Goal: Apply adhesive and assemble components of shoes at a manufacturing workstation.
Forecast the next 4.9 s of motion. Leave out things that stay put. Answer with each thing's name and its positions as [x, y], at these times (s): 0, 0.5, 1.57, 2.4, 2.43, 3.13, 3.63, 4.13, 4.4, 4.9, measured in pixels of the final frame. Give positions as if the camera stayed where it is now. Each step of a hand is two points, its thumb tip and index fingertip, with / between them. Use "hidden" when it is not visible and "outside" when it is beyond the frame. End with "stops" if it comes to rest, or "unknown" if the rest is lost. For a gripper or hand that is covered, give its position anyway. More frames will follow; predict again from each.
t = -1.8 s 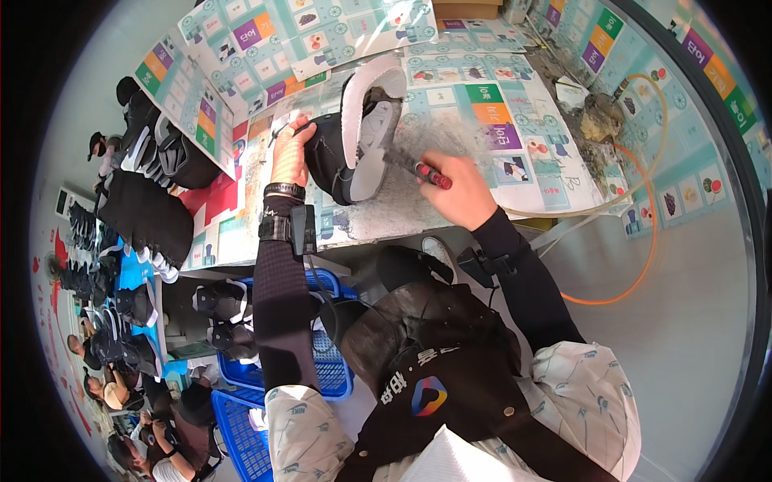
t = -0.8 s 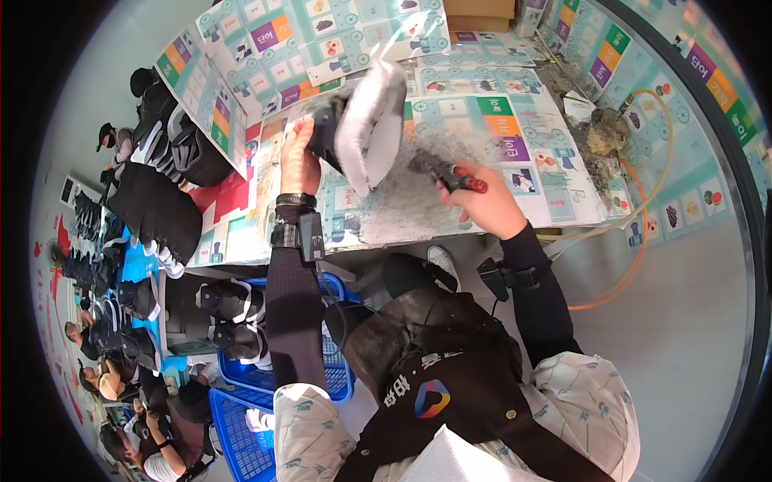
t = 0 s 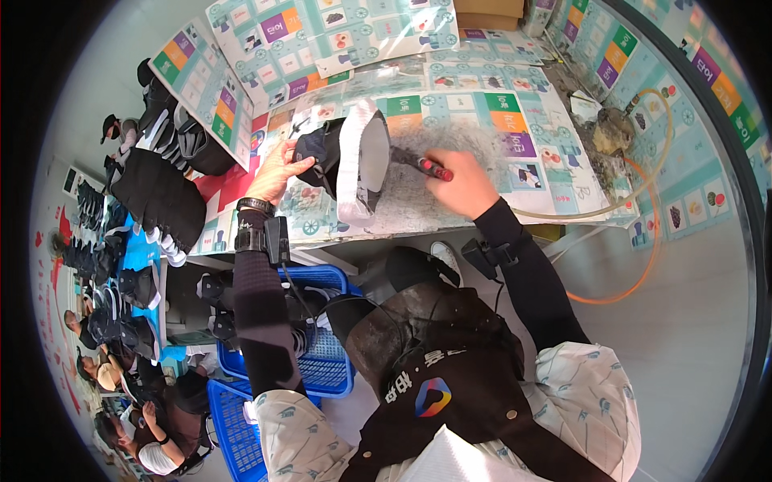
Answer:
black shoe upper with grey lining: [346, 160] [348, 166] [343, 193] [344, 196] [345, 196] [386, 155] [336, 140] [374, 147] stops
glue spray gun with red knob: [421, 163] [415, 180] [420, 213] [425, 207] [424, 211] [513, 188] [538, 184] [480, 188] [439, 186] [451, 175]
left hand: [312, 161]/[307, 142] [314, 138]/[317, 138] [307, 155]/[303, 151] [308, 160]/[302, 154] [308, 160]/[302, 154] [361, 158]/[374, 135] [285, 121]/[281, 120] [402, 119]/[394, 111] [408, 118]/[396, 111] [413, 121]/[399, 114]
right hand: [432, 180]/[426, 170] [428, 189]/[424, 175] [426, 238]/[423, 233] [432, 226]/[431, 218] [432, 226]/[431, 217] [512, 210]/[502, 192] [527, 201]/[522, 181] [482, 209]/[481, 197] [448, 199]/[451, 190] [454, 190]/[460, 185]

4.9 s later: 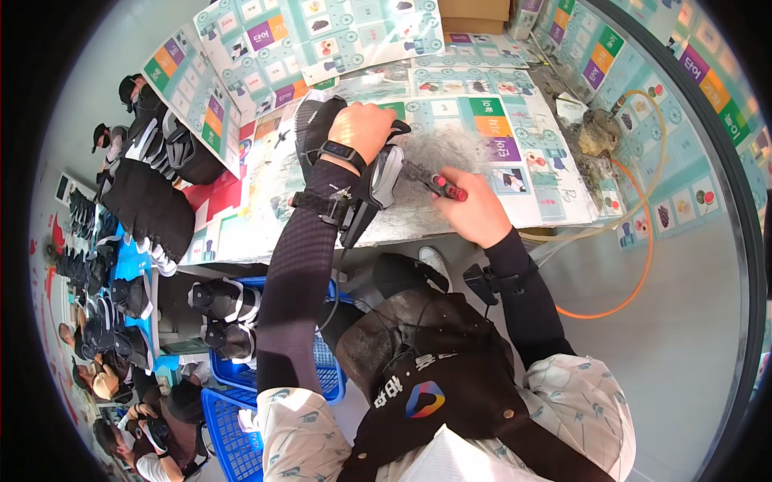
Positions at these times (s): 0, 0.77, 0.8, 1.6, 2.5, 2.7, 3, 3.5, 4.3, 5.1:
black shoe upper with grey lining: [356, 157] [319, 120] [321, 114] [333, 144] [351, 140] [350, 148] [348, 155] [348, 156] [336, 160] [339, 198]
glue spray gun with red knob: [434, 182] [449, 179] [447, 178] [429, 194] [454, 181] [447, 188] [442, 190] [451, 186] [482, 173] [502, 179]
left hand: [396, 128]/[383, 122] [357, 115]/[364, 101] [361, 118]/[370, 102] [374, 150]/[368, 134] [378, 171]/[372, 152] [370, 181]/[366, 163] [364, 196]/[360, 176] [364, 197]/[360, 178] [288, 175]/[277, 166] [271, 236]/[271, 216]
right hand: [437, 197]/[444, 192] [448, 204]/[445, 192] [447, 201]/[444, 189] [441, 209]/[441, 200] [453, 201]/[455, 194] [446, 202]/[447, 195] [444, 208]/[443, 202] [450, 202]/[451, 193] [484, 192]/[491, 179] [427, 181]/[422, 172]

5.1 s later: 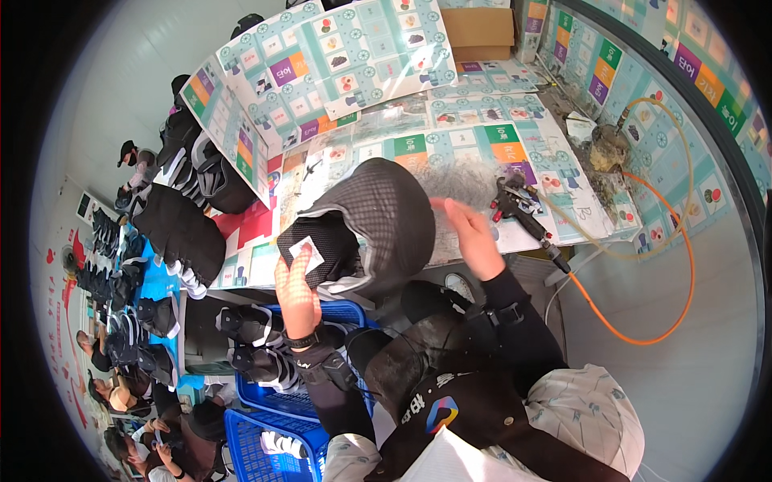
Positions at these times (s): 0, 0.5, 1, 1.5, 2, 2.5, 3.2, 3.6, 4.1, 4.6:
black shoe upper with grey lining: [368, 227] [384, 197] [388, 199] [388, 199] [381, 191] [380, 190] [385, 190] [383, 183] [382, 196] [380, 196]
glue spray gun with red knob: [519, 202] [510, 193] [492, 223] [494, 234] [491, 251] [477, 260] [483, 267] [472, 267] [484, 254] [485, 262]
left hand: [304, 262]/[304, 244] [352, 175]/[355, 180] [361, 173]/[360, 183] [361, 173]/[361, 183] [354, 158]/[349, 158] [356, 169]/[348, 164] [363, 163]/[363, 149] [355, 158]/[360, 143] [360, 173]/[371, 164] [360, 174]/[372, 164]
right hand: [449, 209]/[445, 200] [514, 213]/[522, 193] [481, 244]/[475, 231] [484, 260]/[480, 250] [483, 265]/[483, 255] [475, 277]/[473, 266] [479, 282]/[481, 271] [471, 285]/[470, 269] [474, 275]/[477, 263] [481, 277]/[481, 266]

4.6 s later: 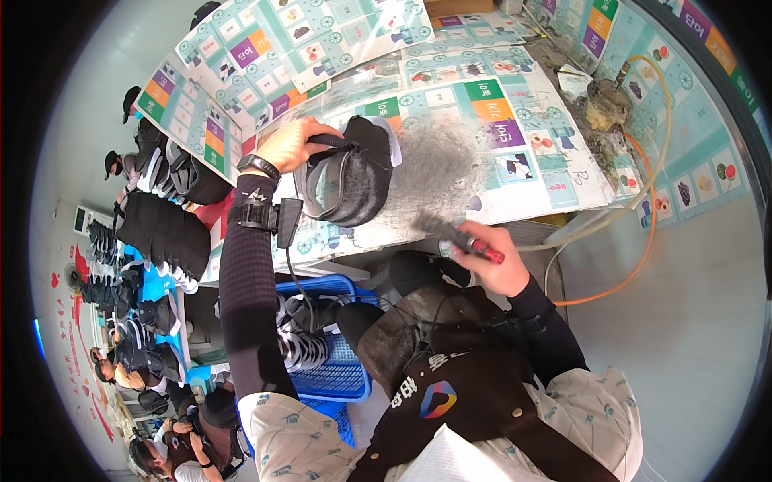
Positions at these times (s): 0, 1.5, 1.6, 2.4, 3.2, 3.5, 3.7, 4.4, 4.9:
black shoe upper with grey lining: [350, 170] [103, 358] [78, 353] hidden hidden hidden hidden hidden hidden
glue spray gun with red knob: [463, 240] [490, 148] stops
black shoe upper with grey lining: [146, 225] [146, 225] [146, 225] [137, 217] [307, 265] [350, 236] [356, 240] [361, 238] [365, 238]
left hand: [326, 150]/[337, 137] [110, 374]/[101, 381] unknown
right hand: [461, 255]/[462, 243] [450, 203]/[435, 187] [453, 207]/[438, 191] [492, 220]/[482, 205] [347, 240]/[297, 213] [379, 239]/[362, 205] [387, 252]/[372, 221] [390, 217]/[393, 213] [400, 209]/[402, 205]

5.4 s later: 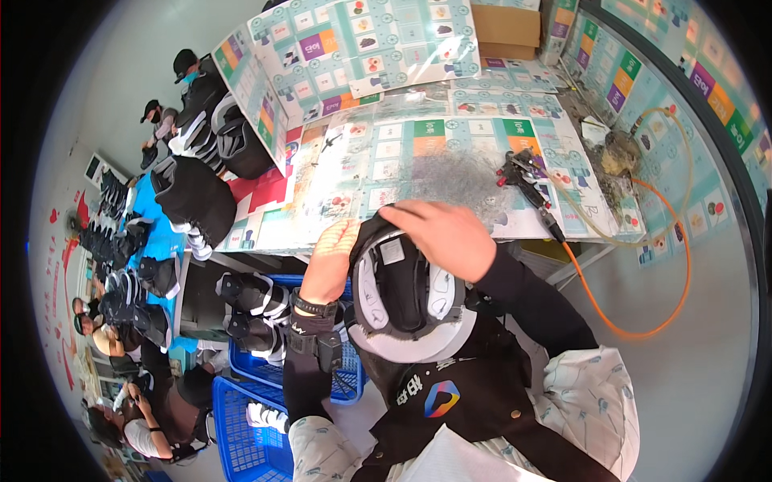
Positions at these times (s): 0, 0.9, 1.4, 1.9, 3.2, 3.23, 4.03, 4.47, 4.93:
glue spray gun with red knob: [522, 176] [522, 176] [517, 169] [488, 198] [469, 211] [475, 207] [476, 190] [472, 200] [464, 215]
black shoe upper with grey lining: [405, 283] [428, 168] [422, 155] [407, 167] [411, 171] [411, 172] [418, 159] [414, 165] [413, 168]
left hand: [348, 226]/[360, 219] [381, 145]/[384, 140] [391, 135]/[391, 137] [380, 147]/[380, 151] [380, 148]/[378, 148] [380, 148]/[378, 148] [384, 129]/[382, 130] [387, 137]/[381, 135] [382, 140]/[377, 137]
right hand: [414, 231]/[396, 204] [437, 227]/[431, 235] [514, 196]/[524, 175] [486, 214]/[478, 206] [474, 222]/[474, 214] [475, 221]/[475, 213] [481, 203]/[476, 196] [473, 216]/[475, 209] [467, 233]/[464, 226]

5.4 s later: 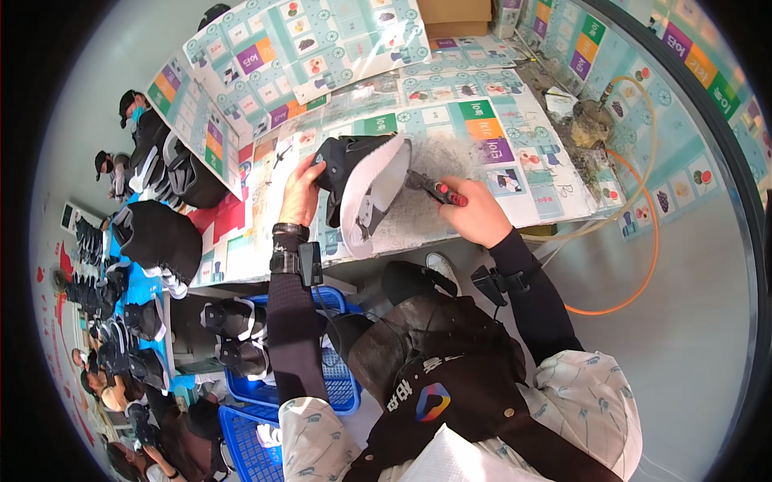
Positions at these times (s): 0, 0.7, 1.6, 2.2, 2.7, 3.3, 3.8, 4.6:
glue spray gun with red knob: [437, 189] [429, 196] [441, 192] [430, 190] [438, 193] [444, 204] [440, 211] [494, 188]
black shoe upper with grey lining: [362, 187] [358, 186] [365, 193] [362, 197] [362, 198] [365, 198] [366, 198] [341, 194]
left hand: [319, 164]/[318, 153] [312, 162]/[320, 147] [327, 148]/[332, 150] [329, 159]/[327, 165] [328, 161]/[327, 166] [329, 161]/[327, 165] [329, 161]/[328, 166] [311, 168]/[297, 179]
right hand: [447, 204]/[442, 193] [439, 209]/[434, 199] [442, 207]/[434, 197] [431, 211]/[425, 196] [439, 212]/[434, 195] [448, 222]/[445, 214] [443, 225]/[445, 217] [502, 208]/[489, 192]

